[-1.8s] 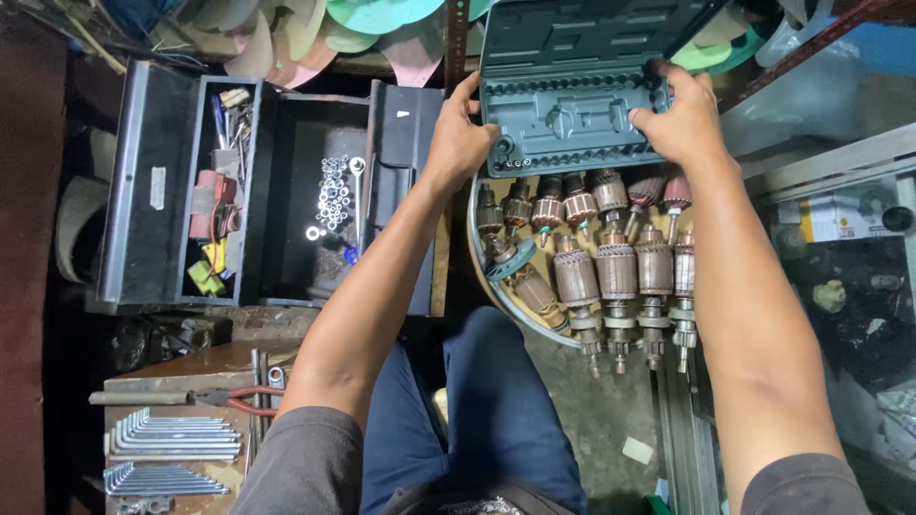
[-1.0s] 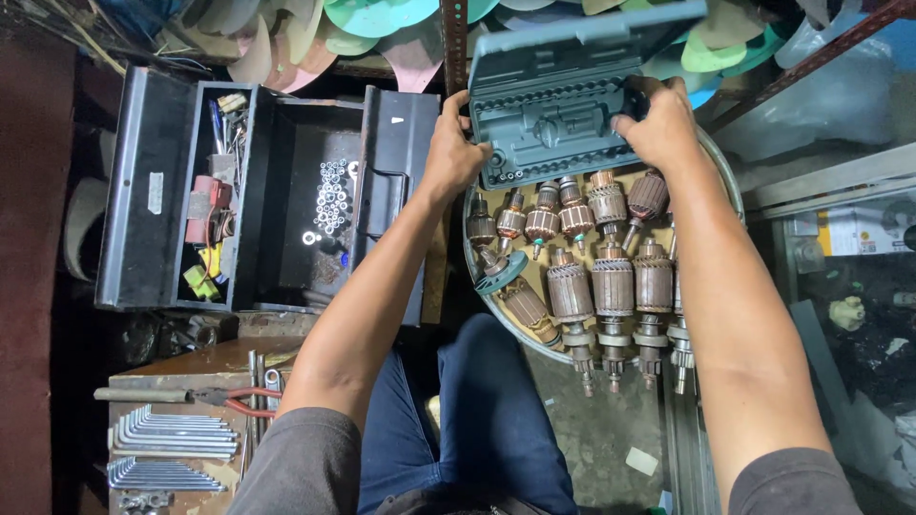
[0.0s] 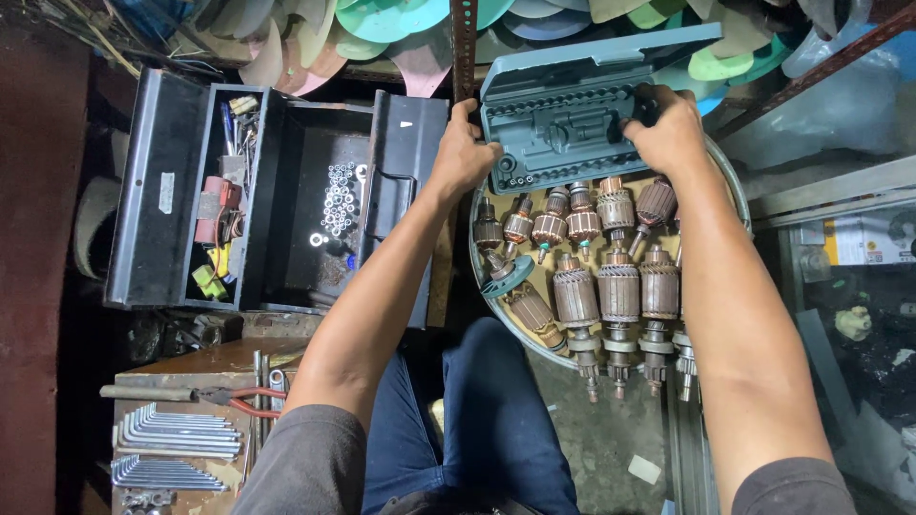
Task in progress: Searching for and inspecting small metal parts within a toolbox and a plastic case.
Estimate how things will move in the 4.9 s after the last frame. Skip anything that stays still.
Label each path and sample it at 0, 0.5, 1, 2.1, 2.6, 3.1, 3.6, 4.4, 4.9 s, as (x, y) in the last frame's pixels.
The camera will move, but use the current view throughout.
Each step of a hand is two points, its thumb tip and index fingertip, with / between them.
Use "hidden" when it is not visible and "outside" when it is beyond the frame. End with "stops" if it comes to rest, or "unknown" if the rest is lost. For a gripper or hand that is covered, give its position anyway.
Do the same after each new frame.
small chrome socket: hidden hidden hidden hidden hidden (338, 159) (462, 156) (523, 176) (520, 175)
left hand: (492, 146)/(471, 103) (472, 176)/(464, 146) (312, 192)/(314, 178) (340, 203)/(343, 193) (316, 193)/(316, 180) (328, 176)/(325, 155) (455, 172)/(447, 139) (493, 190)/(501, 180) (494, 189)/(503, 176)
right hand: (630, 126)/(644, 90) (552, 164)/(553, 143) (336, 182)/(331, 173) (341, 180)/(342, 180) (314, 180)/(314, 174) (323, 163)/(311, 157) (460, 171)/(457, 161) (528, 184)/(527, 177) (528, 185)/(526, 176)

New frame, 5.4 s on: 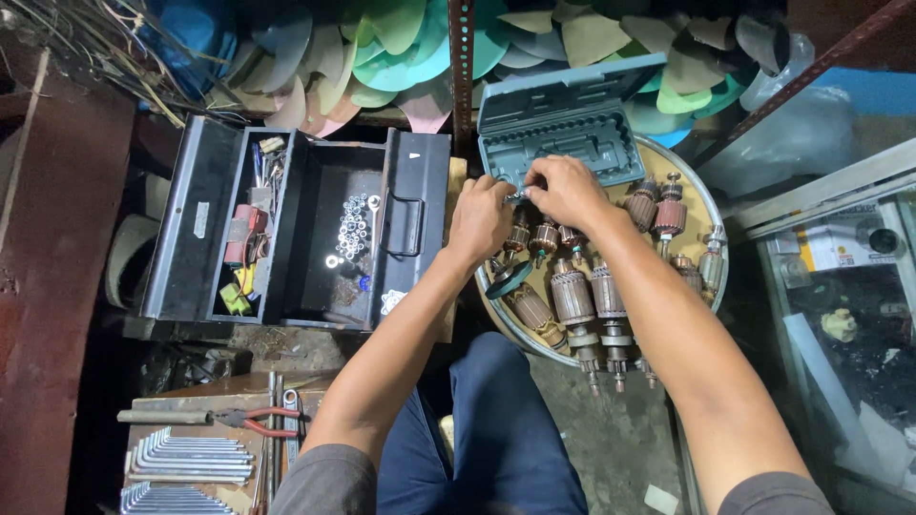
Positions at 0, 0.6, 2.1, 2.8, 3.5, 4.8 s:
small chrome socket: (522, 196) hidden (552, 189) (552, 189) hidden hidden
small chrome socket: hidden hidden hidden hidden (331, 185) (539, 184)
left hand: (510, 208)/(513, 196) (449, 201)/(452, 188) (344, 216)/(346, 211) (346, 216)/(350, 210) (335, 193)/(334, 186) (513, 195)/(514, 180)
right hand: (534, 193)/(534, 188) (461, 193)/(462, 184) (350, 198)/(353, 197) (349, 195)/(350, 198) (333, 181)/(337, 182) (543, 191)/(540, 180)

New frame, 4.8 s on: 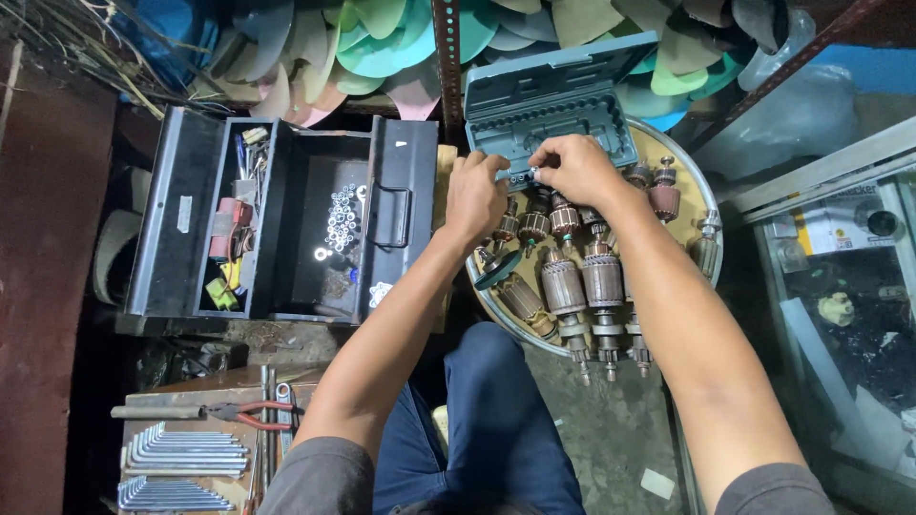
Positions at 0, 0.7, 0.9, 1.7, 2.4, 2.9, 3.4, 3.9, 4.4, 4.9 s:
left hand: (507, 183)/(508, 168) (514, 189)/(513, 176) (514, 189)/(514, 174) (507, 191)/(506, 178) (506, 192)/(505, 178) (437, 185)/(433, 173) (492, 194)/(491, 180) (526, 200)/(523, 185) (528, 198)/(525, 180) (538, 182)/(536, 176)
right hand: (538, 178)/(535, 168) (539, 182)/(533, 172) (541, 180)/(537, 170) (542, 187)/(540, 182) (551, 166)/(543, 164) (448, 176)/(447, 171) (544, 181)/(540, 173) (553, 191)/(550, 187) (554, 177)/(548, 177) (555, 174)/(544, 167)

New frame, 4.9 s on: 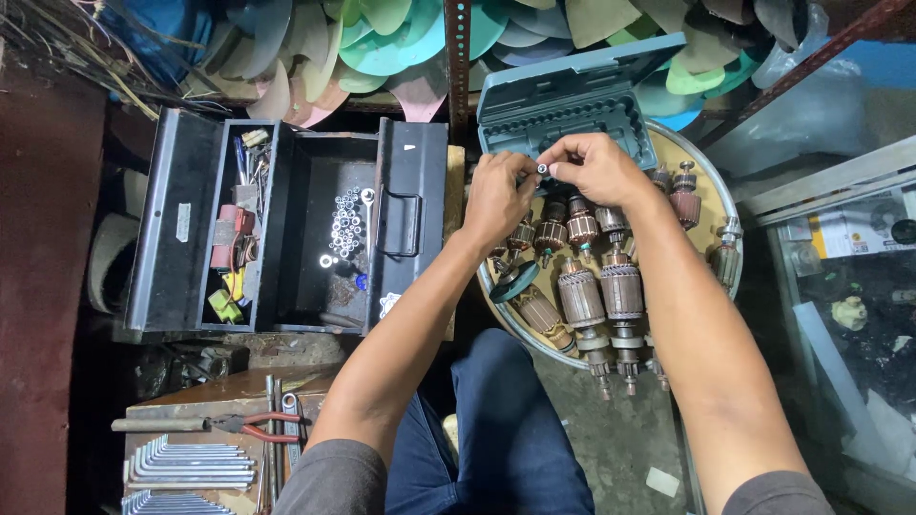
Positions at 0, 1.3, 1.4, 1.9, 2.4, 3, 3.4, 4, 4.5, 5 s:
small chrome socket: hidden hidden hidden hidden hidden hidden hidden (328, 173) (397, 162) (544, 165)
left hand: (537, 181)/(535, 175) (531, 191)/(530, 182) (532, 190)/(530, 181) (469, 180)/(471, 169) (350, 209)/(348, 199) (349, 210)/(345, 200) (347, 209)/(344, 204) (332, 185)/(326, 180) (402, 175)/(397, 163) (516, 186)/(521, 169)
right hand: (555, 173)/(543, 165) (553, 186)/(547, 177) (556, 181)/(549, 176) (485, 172)/(484, 165) (354, 191)/(346, 184) (364, 199)/(366, 193) (355, 191)/(358, 188) (336, 171)/(335, 173) (408, 169)/(401, 157) (544, 177)/(543, 162)

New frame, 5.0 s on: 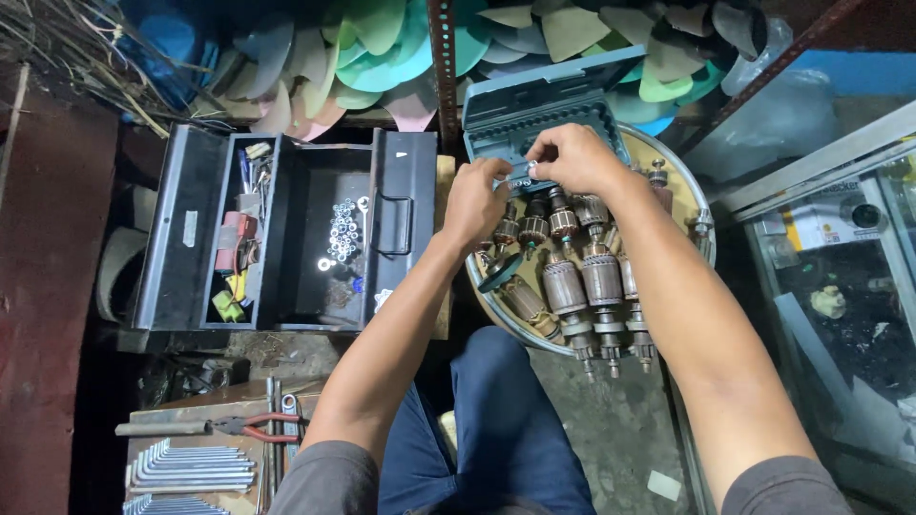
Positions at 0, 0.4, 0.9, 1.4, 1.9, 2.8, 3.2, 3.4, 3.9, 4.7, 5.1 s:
small chrome socket: (532, 167) (536, 178) (535, 180) (538, 190) (538, 190) (538, 190) (538, 190) (538, 190) (538, 190) hidden hidden
small chrome socket: hidden hidden hidden hidden hidden hidden hidden hidden hidden (381, 191) (467, 190)
left hand: (507, 187)/(512, 172) (519, 196)/(520, 183) (522, 197)/(524, 181) (523, 198)/(522, 183) (485, 191)/(487, 180) (334, 216)/(337, 210) (330, 234)/(331, 226) (327, 231)/(328, 220) (325, 223)/(323, 216) (378, 204)/(373, 193) (465, 196)/(461, 185)
right hand: (533, 179)/(532, 165) (543, 188)/(538, 179) (548, 186)/(538, 178) (549, 181)/(541, 173) (527, 178)/(521, 173) (346, 210)/(342, 207) (357, 221)/(354, 219) (353, 219)/(352, 218) (345, 206)/(345, 206) (391, 189)/(378, 179) (480, 191)/(472, 177)

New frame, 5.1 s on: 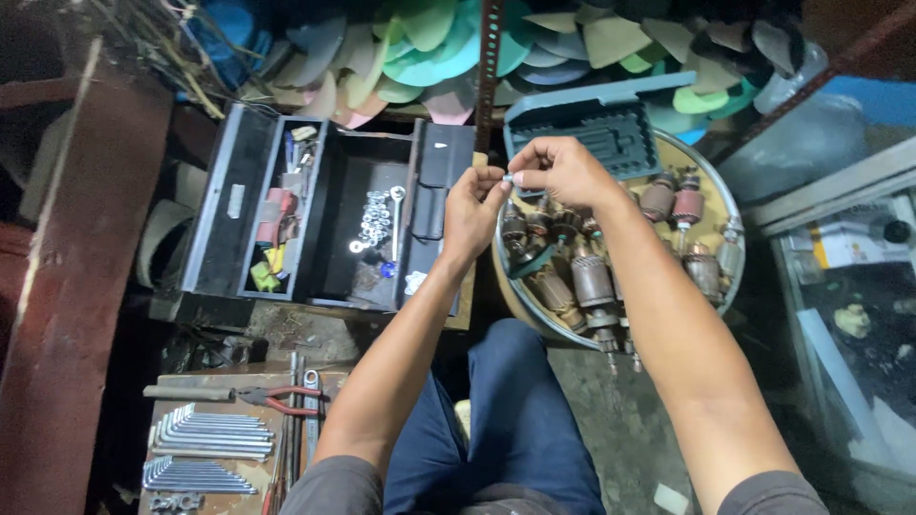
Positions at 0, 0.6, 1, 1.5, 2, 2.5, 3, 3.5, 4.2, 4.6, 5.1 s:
small chrome socket: (508, 179) (576, 187) (576, 187) (578, 188) (578, 190) (578, 189) (575, 180) (569, 179) stops
left hand: (506, 185)/(502, 174) (555, 196)/(563, 188) (557, 198)/(562, 188) (549, 199)/(554, 187) (551, 201)/(554, 190) (550, 201)/(554, 190) (568, 188)/(567, 183) (568, 192)/(565, 184) stops
right hand: (521, 181)/(514, 167) (586, 194)/(580, 183) (588, 191)/(577, 185) (588, 190)/(580, 184) (590, 187)/(580, 186) (586, 189)/(591, 187) (584, 187)/(575, 177) (580, 185)/(574, 177) (575, 199)/(573, 193) (582, 192)/(582, 188) (571, 200)/(573, 189)

